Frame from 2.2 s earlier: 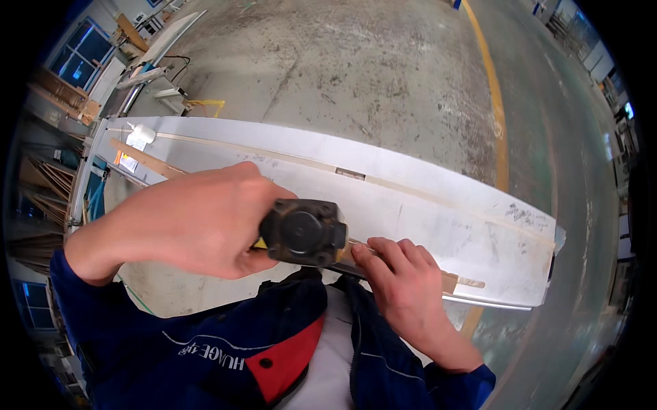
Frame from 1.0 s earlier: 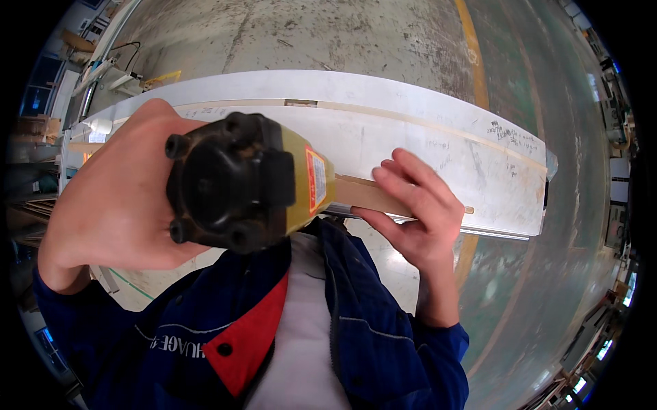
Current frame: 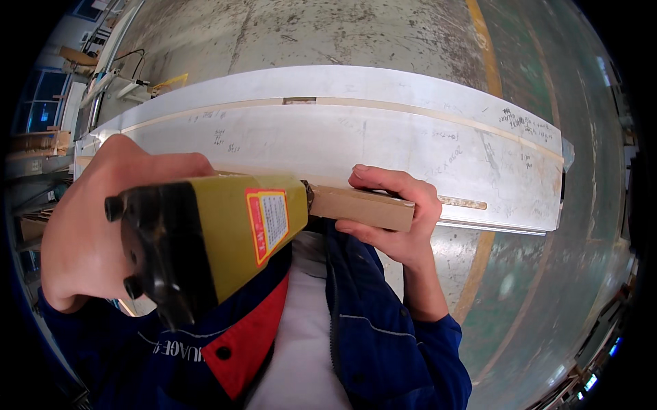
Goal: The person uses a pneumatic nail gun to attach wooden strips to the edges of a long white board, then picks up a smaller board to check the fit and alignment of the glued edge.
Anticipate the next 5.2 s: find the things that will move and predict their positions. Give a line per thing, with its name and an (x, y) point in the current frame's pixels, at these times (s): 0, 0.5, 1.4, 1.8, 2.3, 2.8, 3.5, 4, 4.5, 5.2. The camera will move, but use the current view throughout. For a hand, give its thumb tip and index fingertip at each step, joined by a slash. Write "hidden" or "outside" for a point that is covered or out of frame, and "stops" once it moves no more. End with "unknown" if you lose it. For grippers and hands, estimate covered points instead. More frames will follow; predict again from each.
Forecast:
yellow and black pneumatic nail gun: (214, 236) (213, 249) (213, 217) (212, 230) (212, 235) (239, 219) (285, 248) (308, 269) (306, 225) (293, 236)
long white board with wooden edge strip: (328, 202) (327, 199) (322, 207) (323, 206) (322, 205) (362, 210) (384, 218) stops
left hand: (208, 265)/(194, 208) (216, 270)/(198, 208) (170, 281)/(186, 201) (185, 280)/(175, 211) (191, 289)/(186, 208) (198, 265)/(214, 195) (244, 298)/(271, 240) (301, 328)/(293, 263) (238, 291)/(246, 185) (247, 285)/(268, 210)
right hand: (336, 225)/(356, 170) (332, 230)/(355, 182) (335, 229)/(355, 178) (336, 226)/(356, 174) (335, 225)/(354, 178) (347, 235)/(363, 177) (350, 237)/(359, 191) (358, 229)/(358, 190) (354, 229)/(365, 193) (354, 229)/(366, 192)

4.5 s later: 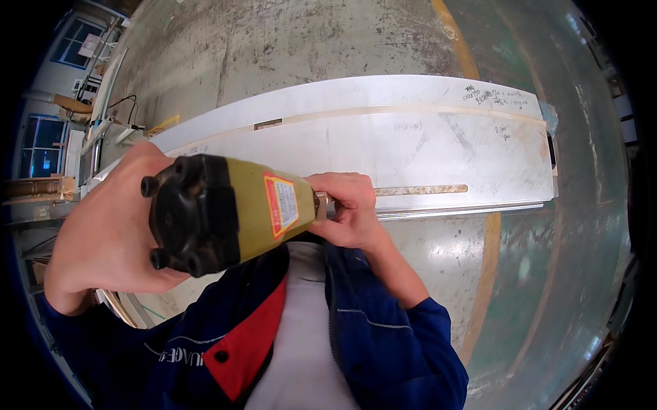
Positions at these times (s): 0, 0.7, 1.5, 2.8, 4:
yellow and black pneumatic nail gun: (231, 212) (222, 222) (201, 263) (221, 287) (91, 202)
long white board with wooden edge strip: (322, 205) (321, 205) (220, 198) (184, 185) (128, 202)
left hand: (185, 267)/(183, 186) (191, 263)/(198, 202) (204, 279)/(193, 266) (226, 293)/(225, 296) (92, 229)/(84, 202)
right hand: (294, 220)/(290, 184) (296, 221)/(294, 184) (308, 210)/(305, 167) (291, 155)/(287, 99) (137, 206)/(129, 197)

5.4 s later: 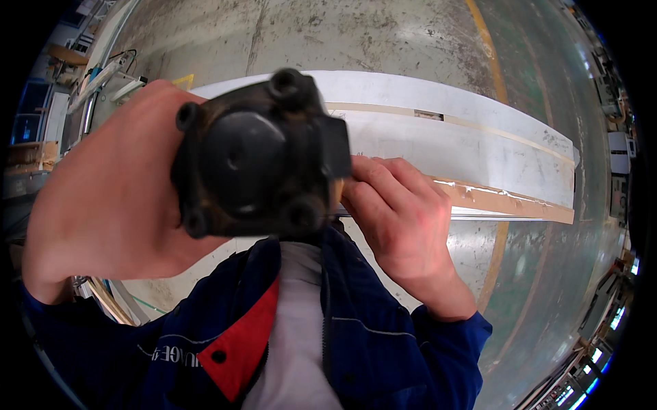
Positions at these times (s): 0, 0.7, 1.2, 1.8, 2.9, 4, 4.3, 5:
yellow and black pneumatic nail gun: (262, 162) (241, 148) (135, 149) (182, 230) (68, 185) (71, 172) (86, 157) (138, 175)
long white board with wooden edge strip: (462, 196) (329, 177) (304, 177) (228, 162) (112, 192) (127, 170) (136, 169) (144, 168)
left hand: (216, 215)/(238, 130) (209, 214)/(217, 134) (153, 224)/(131, 168) (183, 243)/(180, 239) (72, 207)/(59, 185) (72, 192)/(62, 167) (87, 170)/(80, 161) (148, 185)/(137, 166)
right hand: (352, 196)/(353, 182) (358, 198)/(353, 179) (358, 184)/(358, 171) (356, 175)/(354, 151) (105, 189)/(99, 167) (115, 167)/(108, 142) (131, 167)/(122, 140) (152, 167)/(136, 153)

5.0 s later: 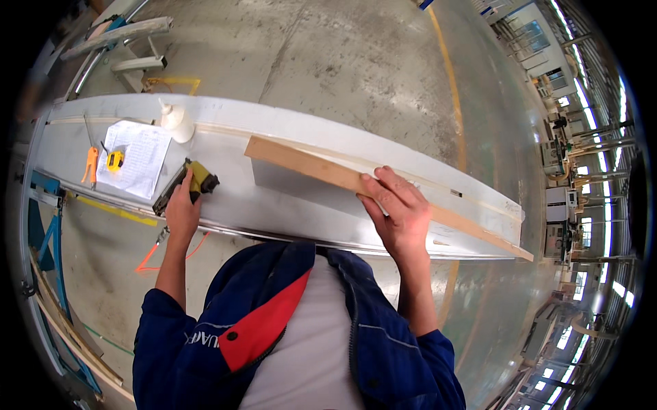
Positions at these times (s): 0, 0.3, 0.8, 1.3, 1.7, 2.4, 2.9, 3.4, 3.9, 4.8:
long white board with wooden edge strip: (354, 200) (366, 209) (369, 220) (410, 262) (387, 268) (361, 339) (385, 398) (421, 398) (427, 403) (438, 364)
left hand: (197, 202)/(190, 173) (243, 196)/(224, 146) (292, 173)/(290, 157) (280, 244)/(275, 228) (261, 269)/(265, 258) (249, 337)/(265, 325) outside outside outside (389, 379)/(416, 344)
right hand: (363, 202)/(366, 182) (367, 200)/(370, 182) (362, 211)/(368, 201) (331, 293)/(371, 279) (317, 317)/(357, 313) (325, 392)/(329, 377) outside outside outside outside

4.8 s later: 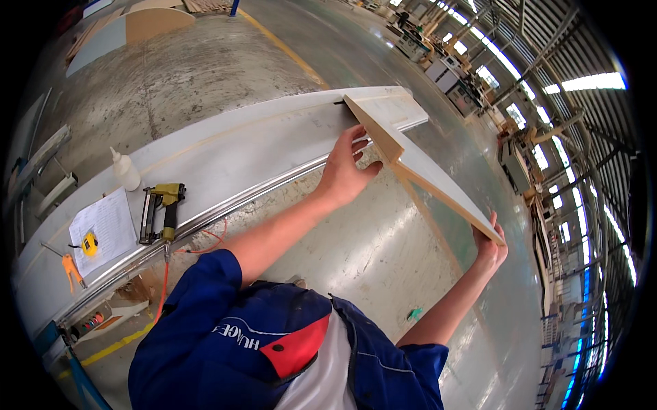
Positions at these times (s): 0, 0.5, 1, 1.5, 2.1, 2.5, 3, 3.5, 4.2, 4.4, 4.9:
long white board with wooden edge strip: (413, 161) (418, 167) (414, 159) (420, 166) (420, 165) (424, 166) (425, 167) (420, 166) (386, 184) (349, 186) (279, 189)
left hand: (380, 166)/(365, 130) (378, 171)/(371, 135) (389, 172)/(382, 125) (380, 168)/(390, 128) (383, 170)/(390, 130) (381, 169)/(400, 139) (374, 171)/(394, 134) (372, 173)/(391, 144) (322, 222)/(316, 165) (272, 228)/(268, 196) (232, 236)/(228, 225)
right hand: (493, 227)/(489, 216) (493, 231)/(490, 218) (493, 226)/(491, 214) (492, 225)/(491, 213) (492, 226)/(490, 214) (494, 224)/(494, 212) (490, 226)/(492, 212) (489, 226)/(493, 211) (455, 256)/(457, 238) (404, 270)/(399, 245) (291, 266)/(283, 254)

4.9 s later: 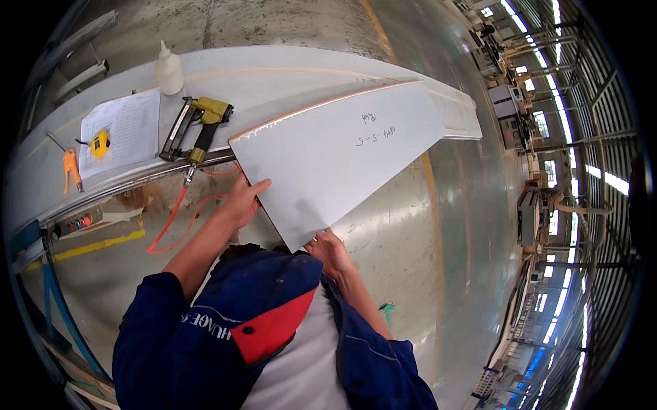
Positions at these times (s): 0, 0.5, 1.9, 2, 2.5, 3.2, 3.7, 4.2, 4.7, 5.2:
long white board with wooden edge strip: (337, 151) (344, 143) (340, 128) (342, 127) (352, 126) (338, 129) (338, 131) (335, 131) (336, 128) (342, 131)
left hand: (268, 182)/(266, 166) (257, 163)/(252, 164) (242, 120)/(221, 118) (244, 118)/(225, 115) (268, 110)/(259, 105) (294, 99)/(271, 103) (266, 84)/(241, 102) (363, 81)/(338, 83) (264, 95)/(239, 107) (321, 86)/(298, 90)
right hand: (319, 235)/(312, 216) (342, 211)/(329, 206) (410, 140)/(413, 109) (410, 140)/(413, 109) (406, 140)/(405, 110) stops

